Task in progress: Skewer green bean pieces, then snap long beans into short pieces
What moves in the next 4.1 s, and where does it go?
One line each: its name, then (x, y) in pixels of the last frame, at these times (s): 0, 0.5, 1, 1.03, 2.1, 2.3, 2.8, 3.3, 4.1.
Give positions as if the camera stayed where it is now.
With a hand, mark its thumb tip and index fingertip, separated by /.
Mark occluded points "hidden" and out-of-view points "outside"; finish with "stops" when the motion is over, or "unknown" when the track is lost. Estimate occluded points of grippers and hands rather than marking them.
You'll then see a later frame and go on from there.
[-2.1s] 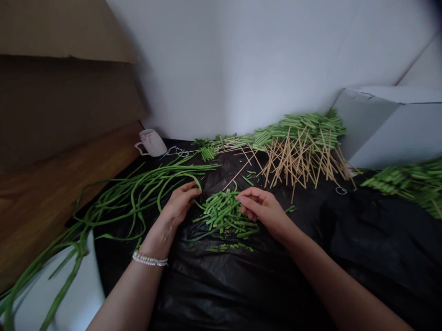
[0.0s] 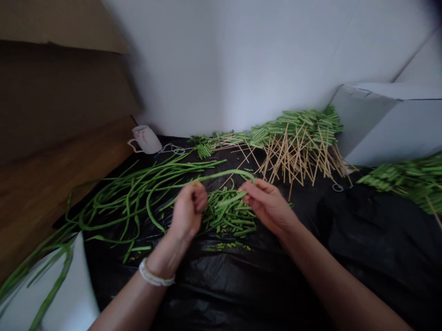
long green bean: (207, 177) (215, 175) (285, 145) (301, 149) (318, 180) (322, 179) (324, 174) (313, 173) (303, 174)
left hand: (199, 190)/(190, 198) (228, 193)/(234, 201) (240, 217)/(235, 218) (237, 214)/(232, 215) (235, 197)/(234, 212) (238, 201)/(235, 212) (232, 195)/(229, 206) (229, 186)/(227, 201) (229, 179)/(234, 190)
right hand: (248, 184)/(248, 186) (242, 195)/(246, 193) (296, 160)/(294, 168) (302, 158)/(300, 165) (239, 192)/(241, 197) (237, 192)/(241, 196) (249, 181)/(253, 185) (246, 183)/(249, 185) (236, 199)/(240, 197)

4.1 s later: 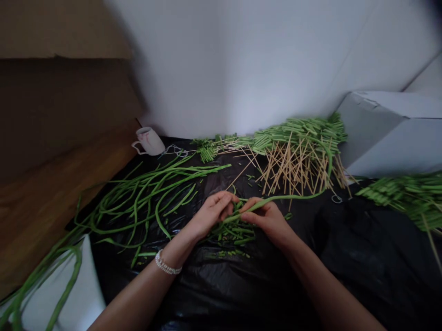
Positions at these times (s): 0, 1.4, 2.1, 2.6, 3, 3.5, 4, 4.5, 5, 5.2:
long green bean: (304, 197) (303, 197) (307, 181) (300, 188) (286, 206) (286, 197) (286, 195) (299, 184) (295, 189) (293, 195)
handful of short green bean pieces: hidden (204, 192) (224, 216) (223, 209) (222, 206) (214, 207) (227, 216) (227, 216) (223, 216) (229, 214)
left hand: (233, 195)/(237, 204) (207, 182)/(205, 184) (242, 223)/(238, 227) (242, 212)/(238, 215) (225, 195)/(221, 201) (225, 195)/(224, 206) (245, 218)/(245, 224) (246, 217)/(242, 229) (236, 204)/(244, 214) (249, 224)/(248, 218)
right hand: (239, 216)/(242, 214) (246, 204)/(243, 201) (260, 196)/(263, 200) (253, 199)/(257, 203) (241, 208)/(242, 208) (250, 200)/(254, 210) (238, 209)/(250, 223) (242, 206)/(247, 227) (226, 233)/(239, 248) (223, 238)/(234, 246)

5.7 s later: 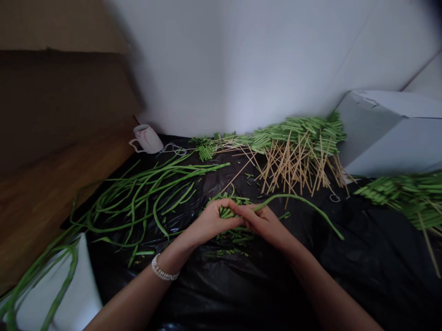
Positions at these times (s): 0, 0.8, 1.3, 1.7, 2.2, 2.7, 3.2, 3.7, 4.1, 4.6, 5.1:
long green bean: (291, 196) (289, 198) (286, 199) (281, 199) (285, 202) (270, 200) (263, 197) (263, 197) (256, 207) (250, 203) (261, 201)
right hand: (239, 206)/(249, 225) (243, 212)/(253, 235) (224, 237)/(240, 249) (231, 220)/(244, 243) (237, 205)/(246, 228) (236, 205)/(245, 228) (242, 205)/(250, 228) (244, 205)/(252, 226) (225, 230)/(241, 242) (228, 222)/(246, 237) (243, 204)/(253, 222)

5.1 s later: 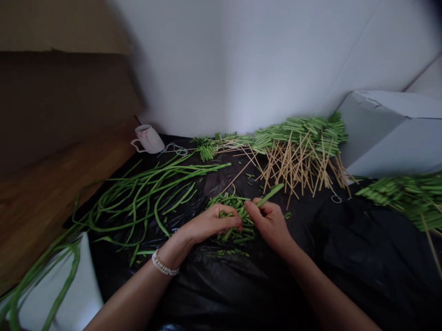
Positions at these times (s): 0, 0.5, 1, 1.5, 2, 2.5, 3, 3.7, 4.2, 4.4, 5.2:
long green bean: (262, 201) (265, 201) (259, 204) (261, 179) (274, 213) (286, 204) (297, 212) (275, 214) (262, 209) (266, 209) (265, 206)
left hand: (243, 221)/(239, 231) (246, 220)/(243, 229) (235, 202)/(231, 213) (243, 212)/(244, 215) (248, 223)/(247, 225) (247, 220)/(244, 235) (237, 206)/(232, 220) (248, 227)/(248, 224) (244, 223)/(243, 224) (249, 224)/(252, 221) (248, 217)/(247, 228)
right hand: (244, 205)/(254, 223) (241, 207)/(247, 229) (234, 220)/(248, 239) (235, 216)/(252, 234) (237, 210)/(252, 226) (241, 206)/(252, 231) (244, 203)/(252, 225) (219, 241)/(238, 253) (237, 210)/(246, 228) (239, 208)/(245, 225) (244, 203)/(254, 229)

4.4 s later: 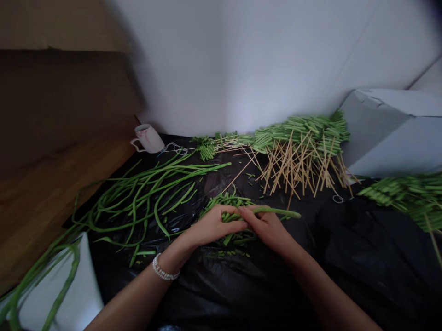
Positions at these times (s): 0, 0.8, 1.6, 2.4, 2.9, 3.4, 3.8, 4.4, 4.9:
long green bean: (267, 210) (266, 207) (265, 212) (246, 210) (251, 211) (251, 212) (249, 214) (251, 212) (252, 211)
handful of short green bean pieces: (230, 217) (232, 217) (220, 217) (228, 215) (230, 216) (231, 218) (231, 220) (233, 218) (223, 221)
left hand: (249, 225)/(253, 222) (248, 217)/(247, 228) (232, 198)/(231, 211) (248, 225)/(240, 224) (250, 224)/(246, 226) (248, 223)/(250, 223) (247, 224)/(255, 215) (248, 220)/(247, 227) (240, 211)/(232, 222)
right hand: (239, 209)/(245, 226) (244, 203)/(255, 230) (238, 217)/(256, 241) (238, 209)/(252, 228) (239, 209)/(249, 227) (239, 209)/(247, 227) (239, 211)/(250, 230) (243, 205)/(253, 230) (242, 207)/(248, 231)

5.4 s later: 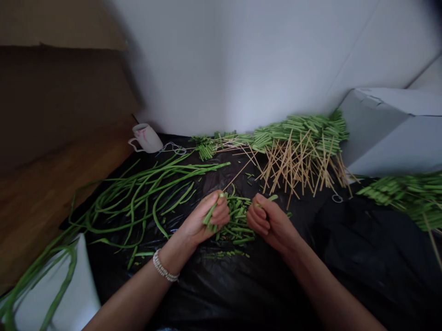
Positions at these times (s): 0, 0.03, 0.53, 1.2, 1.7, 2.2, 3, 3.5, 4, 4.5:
long green bean: (267, 201) (265, 203) (237, 218) hidden hidden hidden hidden hidden hidden hidden
long green bean: (182, 176) (182, 176) (182, 176) (182, 176) (182, 176) (181, 175) (179, 173) (187, 188) (289, 162) (271, 158)
handful of short green bean pieces: (213, 211) (214, 211) (228, 215) (225, 211) (224, 215) (224, 215) (224, 215) hidden hidden hidden
left hand: (222, 194)/(219, 207) (223, 193)/(221, 205) (246, 225)/(241, 222) (216, 185)/(235, 187) (209, 183)/(210, 179) unknown
right hand: (255, 196)/(264, 221) (253, 198)/(262, 223) (223, 237)/(242, 246) (253, 194)/(255, 219) (250, 196)/(251, 220) (246, 200)/(249, 223) (242, 203)/(248, 219) (251, 203)/(246, 199) (272, 184)/(271, 188) (251, 199)/(249, 195)

